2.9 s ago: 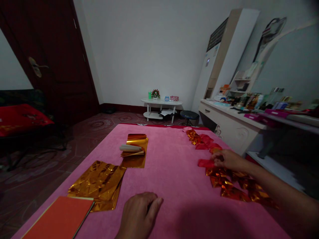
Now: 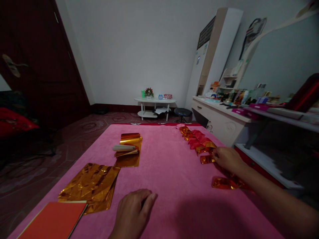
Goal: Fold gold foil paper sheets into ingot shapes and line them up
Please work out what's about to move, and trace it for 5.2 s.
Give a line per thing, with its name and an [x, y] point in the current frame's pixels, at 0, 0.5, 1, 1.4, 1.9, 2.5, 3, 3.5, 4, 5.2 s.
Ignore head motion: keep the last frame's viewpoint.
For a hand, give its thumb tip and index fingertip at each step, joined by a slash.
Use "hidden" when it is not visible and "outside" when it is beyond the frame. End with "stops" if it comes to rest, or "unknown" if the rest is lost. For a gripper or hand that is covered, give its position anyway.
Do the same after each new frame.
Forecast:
gold foil ingot: [224, 183] [224, 183] [225, 187] [211, 160] stops
right hand: [216, 156]/[216, 159] [216, 158]/[215, 156] [234, 179]/[234, 184] [220, 159]/[219, 161] [228, 152]/[223, 151] [226, 152]/[218, 152] [214, 148]/[209, 142] [211, 147]/[209, 143] [213, 147]/[207, 138] [213, 147]/[211, 145]

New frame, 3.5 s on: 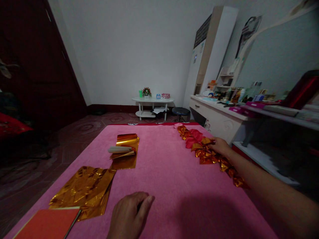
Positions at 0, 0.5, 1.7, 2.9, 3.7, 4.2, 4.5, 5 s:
gold foil ingot: [197, 147] [197, 147] [197, 147] [197, 147] [189, 145] [195, 147] [197, 148] [198, 146]
right hand: [208, 145]/[206, 142] [210, 146]/[204, 137] [211, 146]/[209, 144] [198, 143]/[194, 144] [190, 145]/[187, 145] [191, 143]/[189, 144] [197, 140]/[194, 141] [200, 145]/[198, 147]

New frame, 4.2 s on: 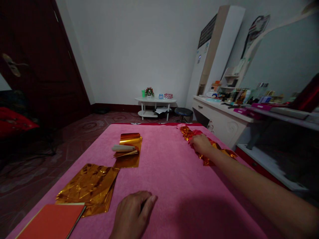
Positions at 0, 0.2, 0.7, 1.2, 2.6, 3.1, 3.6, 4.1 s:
gold foil ingot: [198, 147] [200, 149] [201, 147] [203, 151] stops
right hand: [195, 144]/[192, 145] [201, 141]/[198, 142] [203, 146]/[201, 148] [204, 148]/[202, 149] [252, 179]/[247, 172] [246, 163]/[242, 163] unknown

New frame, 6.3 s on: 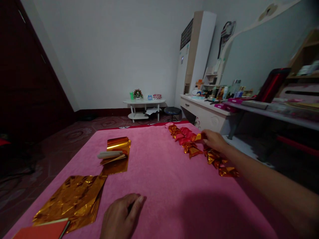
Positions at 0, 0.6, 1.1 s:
right hand: [204, 139]/[201, 135] [246, 189]/[231, 173] [220, 149]/[212, 143]

